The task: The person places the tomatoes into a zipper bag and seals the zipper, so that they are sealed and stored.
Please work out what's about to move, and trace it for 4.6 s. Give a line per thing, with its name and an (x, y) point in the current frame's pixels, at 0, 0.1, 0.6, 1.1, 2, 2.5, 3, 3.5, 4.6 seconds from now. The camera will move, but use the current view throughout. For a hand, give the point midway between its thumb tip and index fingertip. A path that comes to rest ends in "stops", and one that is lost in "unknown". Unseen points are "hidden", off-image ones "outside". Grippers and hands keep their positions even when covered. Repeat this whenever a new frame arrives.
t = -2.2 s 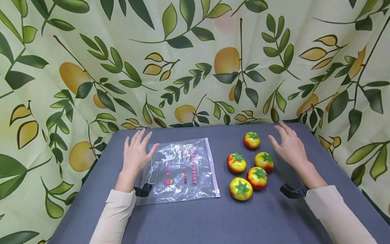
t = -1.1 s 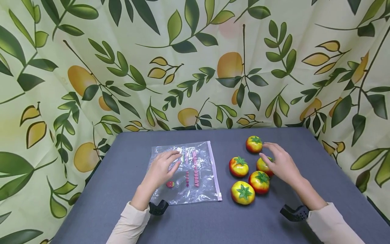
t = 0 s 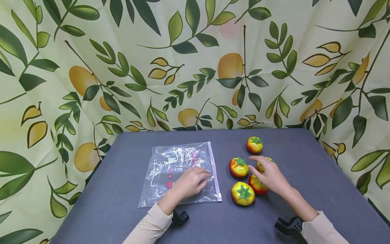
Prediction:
left hand: (212, 180) (214, 181) (221, 184) (220, 186) (216, 184) (214, 181) (213, 180) (212, 183) (207, 182)
right hand: (252, 165) (251, 165) (248, 167) (248, 167) (240, 169) (231, 173) (222, 174) (216, 175) (215, 176)

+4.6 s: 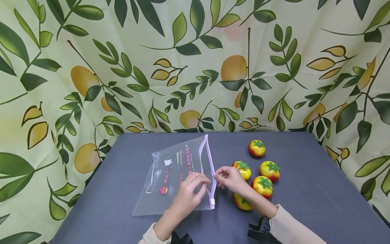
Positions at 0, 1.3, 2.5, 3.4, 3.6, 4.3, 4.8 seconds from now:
clear plastic zipper bag: (178, 177) (177, 176) (175, 174) (170, 174) stops
yellow-red tomato: (244, 200) (244, 200) (244, 200) (244, 200) (245, 197) (238, 199) (236, 202)
left hand: (210, 185) (193, 169) (188, 171) (179, 170) stops
right hand: (217, 180) (219, 178) (234, 177) (242, 192) (242, 197) (235, 198) (235, 204)

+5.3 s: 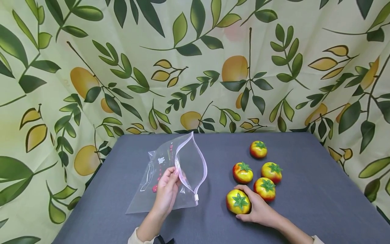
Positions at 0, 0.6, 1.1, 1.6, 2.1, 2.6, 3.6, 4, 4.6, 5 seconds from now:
yellow-red tomato: (238, 202) (232, 198) (232, 196) (232, 189) (231, 183) (227, 178) (216, 174) (213, 174) (206, 174) (185, 171)
right hand: (238, 204) (232, 200) (232, 197) (231, 191) (230, 185) (227, 180) (216, 176) (212, 175) (206, 176) (206, 175)

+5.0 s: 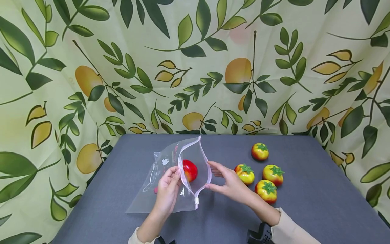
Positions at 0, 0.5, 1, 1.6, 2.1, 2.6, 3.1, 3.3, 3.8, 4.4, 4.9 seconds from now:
yellow-red tomato: (188, 171) (170, 166) stops
right hand: (208, 176) (210, 178) (217, 178) (231, 173) (241, 171) (248, 167) (254, 163) (257, 162) (263, 159) (268, 156) (270, 154)

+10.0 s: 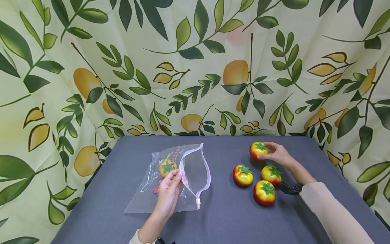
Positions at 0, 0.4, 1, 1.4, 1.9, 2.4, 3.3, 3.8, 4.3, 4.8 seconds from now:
yellow-red tomato: (258, 151) (258, 151) (258, 152) (257, 152) (255, 154) (252, 155) (245, 159) (242, 161) (240, 164) (237, 165)
right hand: (264, 149) (263, 150) (263, 151) (262, 151) (260, 152) (257, 154) (250, 158) (247, 160) (244, 163) (241, 164)

